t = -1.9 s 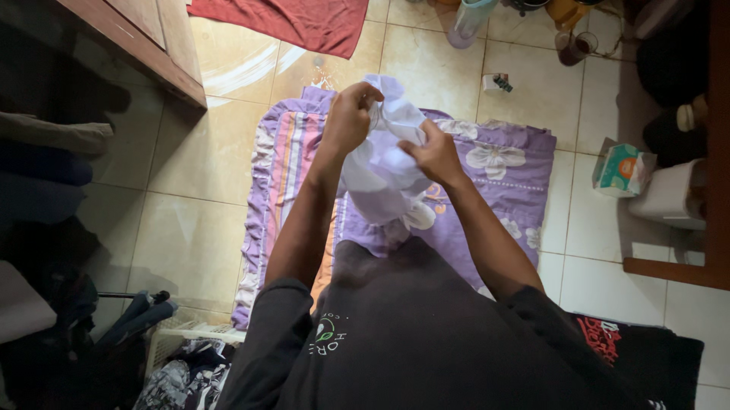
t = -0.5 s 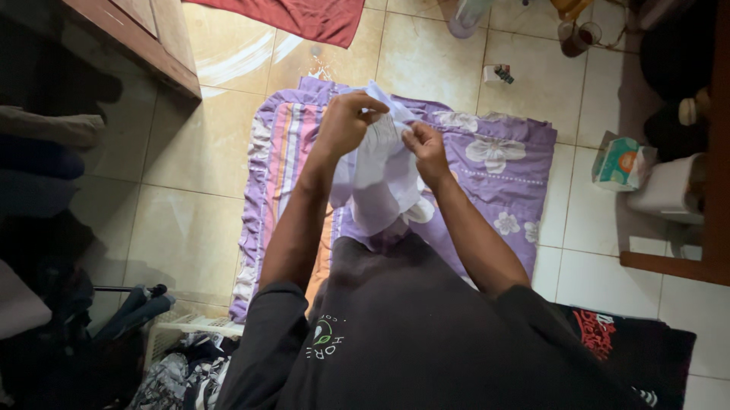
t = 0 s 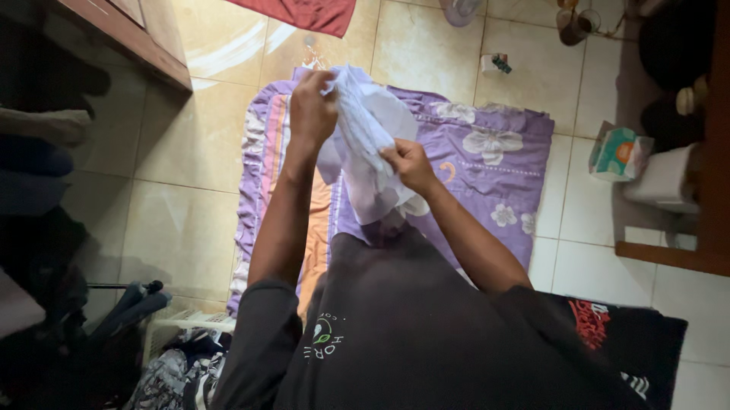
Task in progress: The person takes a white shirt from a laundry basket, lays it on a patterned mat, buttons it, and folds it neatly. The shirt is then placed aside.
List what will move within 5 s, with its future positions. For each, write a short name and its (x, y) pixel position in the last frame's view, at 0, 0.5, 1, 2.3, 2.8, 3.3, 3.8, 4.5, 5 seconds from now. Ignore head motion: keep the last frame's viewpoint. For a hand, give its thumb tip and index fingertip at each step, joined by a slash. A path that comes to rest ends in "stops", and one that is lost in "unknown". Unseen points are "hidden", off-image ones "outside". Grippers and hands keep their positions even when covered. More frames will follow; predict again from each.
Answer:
white short-sleeved shirt: (367, 146) (374, 158) (367, 157) (361, 154) (360, 155) (359, 157) (357, 152) (365, 156) (371, 163)
left hand: (332, 90)/(333, 78) (368, 196)/(362, 197) (358, 179)/(354, 177) (361, 173)/(359, 172) (361, 172)/(360, 173) (364, 176)/(364, 176) (362, 169)/(362, 171) (360, 157)/(357, 153) (358, 140)/(355, 136)
right hand: (383, 152)/(379, 157) (375, 207)/(376, 191) (377, 171)/(380, 175) (367, 177)/(371, 177) (370, 174)/(370, 176) (371, 177)/(371, 179) (367, 170)/(369, 168) (380, 172)/(377, 167) (392, 180)/(396, 160)

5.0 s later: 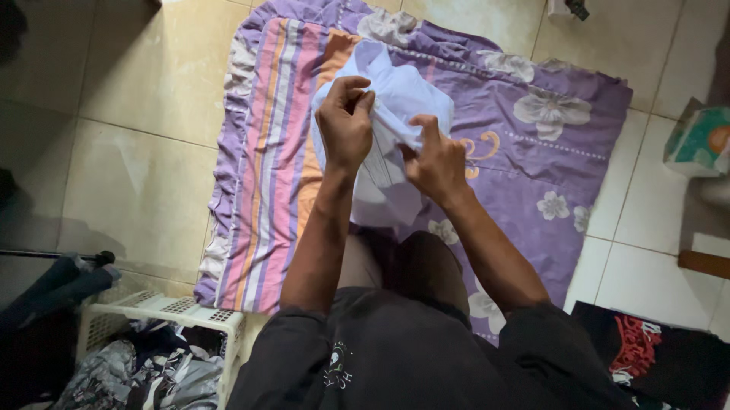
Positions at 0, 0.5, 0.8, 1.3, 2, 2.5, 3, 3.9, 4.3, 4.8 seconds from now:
left hand: (371, 95)/(367, 88) (390, 138)/(386, 142) (391, 149)/(391, 163) (412, 131)/(406, 146) (390, 182)/(370, 174) (391, 171)/(390, 162) (396, 165)/(396, 161) (395, 167)/(395, 162) (393, 158)/(391, 160) (397, 160)/(394, 158)
right hand: (408, 151)/(417, 127) (408, 155)/(406, 153) (408, 165)/(419, 151) (399, 160)/(417, 145) (408, 168)/(417, 171) (400, 171)/(400, 173) (400, 168)/(402, 168) stops

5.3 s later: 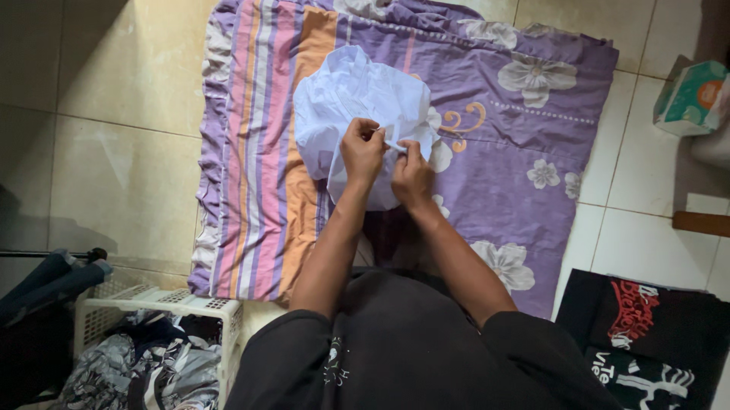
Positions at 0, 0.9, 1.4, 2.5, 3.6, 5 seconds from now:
left hand: (383, 129)/(378, 129) (376, 108)/(372, 104) (391, 162)/(387, 153) (368, 160)/(372, 153) (393, 155)/(392, 151) (392, 130)/(386, 120)
right hand: (401, 154)/(402, 142) (421, 153)/(421, 152) (425, 151)/(423, 155) (421, 147)/(427, 146) (402, 155)/(400, 157) (408, 162)/(407, 155)

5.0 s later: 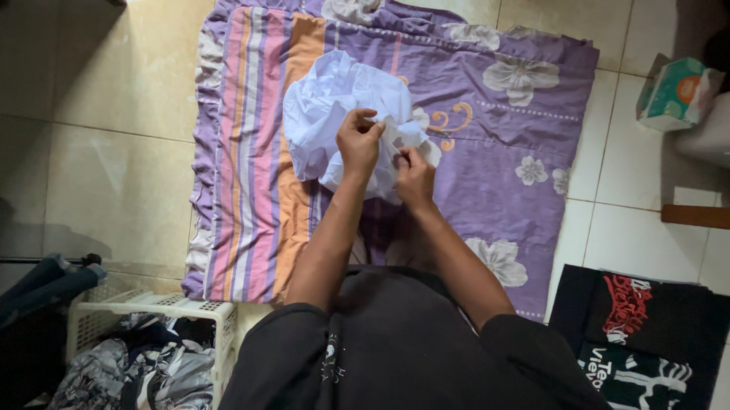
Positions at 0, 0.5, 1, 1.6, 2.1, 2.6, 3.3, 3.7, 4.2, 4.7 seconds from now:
left hand: (383, 124)/(377, 115) (383, 152)/(381, 144) (369, 115)/(372, 128) (376, 107)/(373, 124) (376, 106)/(372, 116) (387, 146)/(381, 143) (370, 142)/(366, 142) (386, 144)/(384, 148) (385, 147)/(385, 147) (379, 141)/(378, 142)
right hand: (401, 156)/(400, 150) (408, 142)/(408, 150) (403, 146)/(404, 147) (397, 141)/(400, 139) (379, 154)/(388, 156) (385, 151)/(387, 151) (399, 146)/(396, 144) (393, 147)/(395, 148) (394, 151)/(393, 153) (386, 148)/(391, 150)

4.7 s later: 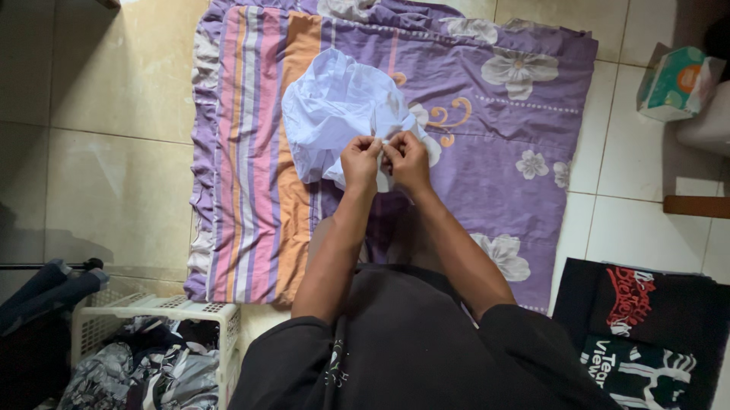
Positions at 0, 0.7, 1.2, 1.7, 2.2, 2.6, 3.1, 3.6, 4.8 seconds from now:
white short-sleeved shirt: (347, 114) (357, 119) (362, 129) (371, 141) (389, 87) (388, 103) (381, 68) (374, 96) (364, 127)
left hand: (380, 138)/(379, 139) (400, 174)/(399, 166) (311, 134)/(286, 129) (312, 110)/(297, 102) (266, 37)/(249, 37) (269, 47)/(254, 43) (258, 41)/(254, 43) (332, 154)/(327, 149) (298, 202)/(298, 195)
right hand: (387, 145)/(391, 148) (398, 150)/(399, 151) (422, 142)/(435, 116) (409, 99)/(415, 102) (559, 41)/(561, 47) (540, 85)/(548, 91) (493, 53)/(522, 27) (433, 140)/(425, 136) (449, 195)/(443, 191)

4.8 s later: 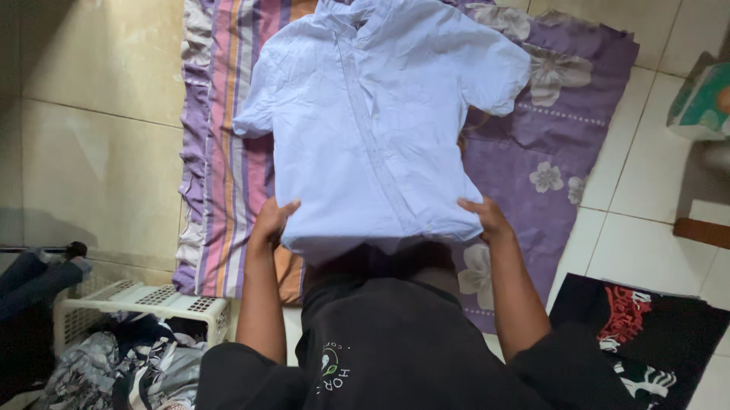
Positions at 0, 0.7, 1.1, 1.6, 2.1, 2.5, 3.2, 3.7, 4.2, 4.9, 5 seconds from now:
white short-sleeved shirt: (374, 125) (385, 130) (388, 133) (375, 96) (375, 147) (366, 149) (442, 87) (405, 121) (411, 122) (399, 115) (397, 114)
left hand: (300, 202)/(300, 193) (298, 138)/(293, 141) (275, 121)/(270, 122) (189, 48)/(161, 35) (241, 142)/(230, 125) (163, 66)/(152, 66) (154, 18)/outside (268, 148)/(267, 152) (369, 171)/(366, 142) (355, 155)/(344, 126) (353, 157)/(342, 128)
right hand: (458, 204)/(452, 197) (484, 106)/(471, 115) (508, 97)/(511, 92) (597, 46)/(600, 45) (514, 145)/(513, 147) (567, 100)/(563, 96) outside (494, 208)/(492, 206) (438, 181)/(457, 165) (430, 164)/(451, 148) (427, 166)/(448, 149)

